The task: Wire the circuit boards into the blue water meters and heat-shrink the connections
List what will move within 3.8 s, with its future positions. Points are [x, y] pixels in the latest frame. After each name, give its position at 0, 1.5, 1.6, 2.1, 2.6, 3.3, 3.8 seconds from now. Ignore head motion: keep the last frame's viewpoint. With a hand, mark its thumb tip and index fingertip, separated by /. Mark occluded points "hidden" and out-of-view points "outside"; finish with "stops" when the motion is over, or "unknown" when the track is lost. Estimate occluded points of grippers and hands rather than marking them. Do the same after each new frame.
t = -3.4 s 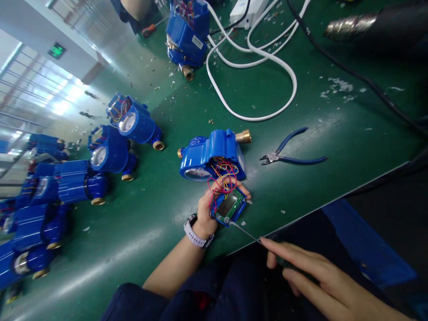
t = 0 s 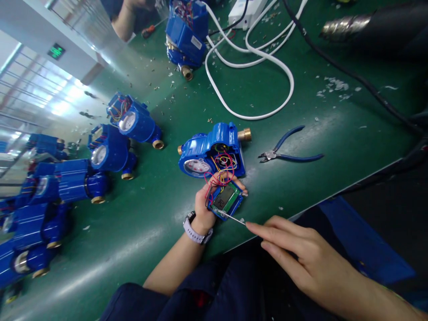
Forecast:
right hand: [266, 239]/[242, 226] [258, 242]/[236, 228] [260, 240]/[237, 227] [254, 242]/[233, 224] [249, 236]/[232, 210] [236, 227]/[214, 205] [236, 225]/[214, 205]

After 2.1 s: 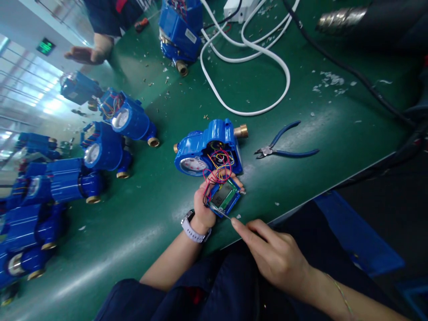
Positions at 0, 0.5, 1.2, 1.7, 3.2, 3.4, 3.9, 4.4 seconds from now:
LCD circuit board in blue holder: [224, 196] [223, 196] [225, 195] [226, 195] [229, 194] [229, 194] [228, 194] [209, 187]
green-handled screwdriver: [241, 226] [242, 226] hidden hidden hidden hidden hidden [236, 187]
right hand: [250, 237]/[230, 221] [246, 232]/[228, 206] [233, 223]/[210, 202] [232, 221]/[211, 202] unknown

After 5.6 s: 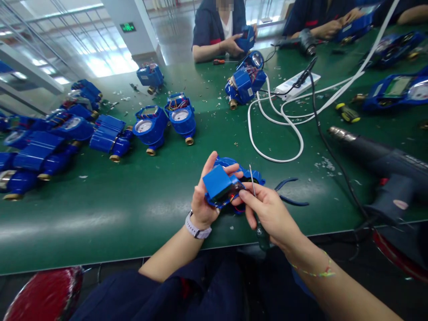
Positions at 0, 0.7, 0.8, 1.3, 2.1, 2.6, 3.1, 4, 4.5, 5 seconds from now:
LCD circuit board in blue holder: [221, 185] [196, 202] [195, 202] [188, 193] [187, 195] [188, 196] [188, 194] [189, 194] [188, 196] [190, 191]
open blue water meter with wires: [235, 181] [224, 187] stops
green-handled screwdriver: [258, 218] [237, 279] [243, 265] [232, 210] [225, 205] [222, 206] [231, 199] [231, 198] [234, 193] [231, 174]
left hand: [198, 187]/[219, 159] [170, 190]/[199, 183] [165, 193]/[199, 182] [157, 186]/[190, 166] [167, 183]/[192, 177] [171, 183]/[192, 178] [154, 192]/[193, 175] [158, 188]/[193, 176] [178, 184]/[196, 179] [183, 177]/[201, 175]
right hand: [237, 189]/[234, 193] [249, 296]/[233, 260] [252, 290]/[238, 259] [242, 224]/[229, 207] [236, 218]/[224, 202] [234, 219]/[221, 206] [244, 211]/[233, 196] [248, 210]/[230, 196] [250, 201]/[234, 198] [245, 114]/[243, 156]

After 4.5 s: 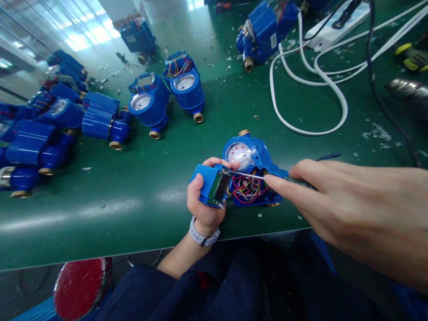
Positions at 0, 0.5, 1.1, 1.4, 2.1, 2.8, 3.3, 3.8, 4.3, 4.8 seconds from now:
LCD circuit board in blue holder: [213, 185] [215, 180] [226, 179] [238, 179] [248, 178] [246, 182] [240, 176] [237, 173] [238, 173] [239, 177]
green-handled screwdriver: [277, 179] [281, 153] [289, 168] [374, 167] [373, 144] [373, 158] [291, 167] [318, 259] [313, 181] [318, 184]
left hand: [198, 172]/[220, 163] [202, 162]/[227, 158] [207, 163]/[231, 153] [218, 160]/[243, 151] [234, 157]/[261, 153] [232, 160]/[251, 154] [222, 155]/[246, 148] [219, 152]/[241, 145] [221, 153]/[248, 146] [224, 155]/[249, 147]

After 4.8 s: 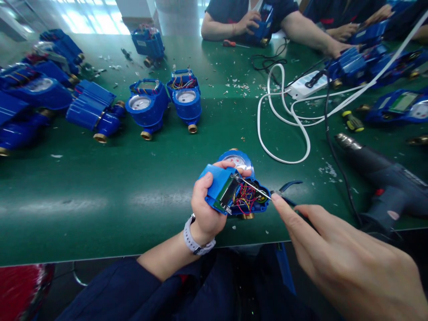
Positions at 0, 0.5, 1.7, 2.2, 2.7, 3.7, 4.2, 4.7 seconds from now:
LCD circuit board in blue holder: [221, 189] [222, 188] [237, 190] [236, 189] [234, 189] [236, 191] [234, 188] [235, 186]
green-handled screwdriver: [280, 202] hidden [352, 167] [326, 161] [323, 162] [335, 176] [325, 175] [349, 193]
left hand: [212, 169]/[233, 166] [215, 166]/[236, 168] [233, 170]/[253, 174] [233, 169]/[253, 175] [231, 168]/[253, 174] [233, 170]/[253, 175] [231, 165]/[252, 171] [233, 166]/[252, 172]

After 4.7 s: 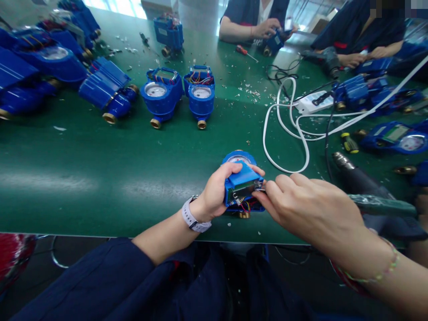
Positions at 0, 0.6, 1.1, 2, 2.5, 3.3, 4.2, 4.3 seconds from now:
LCD circuit board in blue holder: [243, 183] [245, 187] [240, 185] [240, 172] [236, 177] [227, 179] [203, 189] [204, 188]
open blue water meter with wires: [243, 185] [243, 185] [243, 185] [237, 196] [242, 194] [241, 191] [238, 187] [238, 187]
green-handled screwdriver: [344, 202] [340, 196] [330, 198] [320, 216] hidden hidden [289, 197] [289, 197]
left hand: [244, 164]/[260, 172] [245, 167]/[263, 174] [239, 164]/[258, 170] [234, 150]/[256, 155] [230, 155]/[254, 158] [216, 156]/[239, 157] [192, 171]/[210, 168] [191, 169]/[212, 167]
right hand: [261, 191]/[277, 199] [259, 196]/[277, 200] [256, 193]/[275, 201] [255, 206]/[267, 219] [272, 174]/[275, 181] [269, 186]/[267, 169] [281, 212]/[284, 209] [284, 214]/[284, 214]

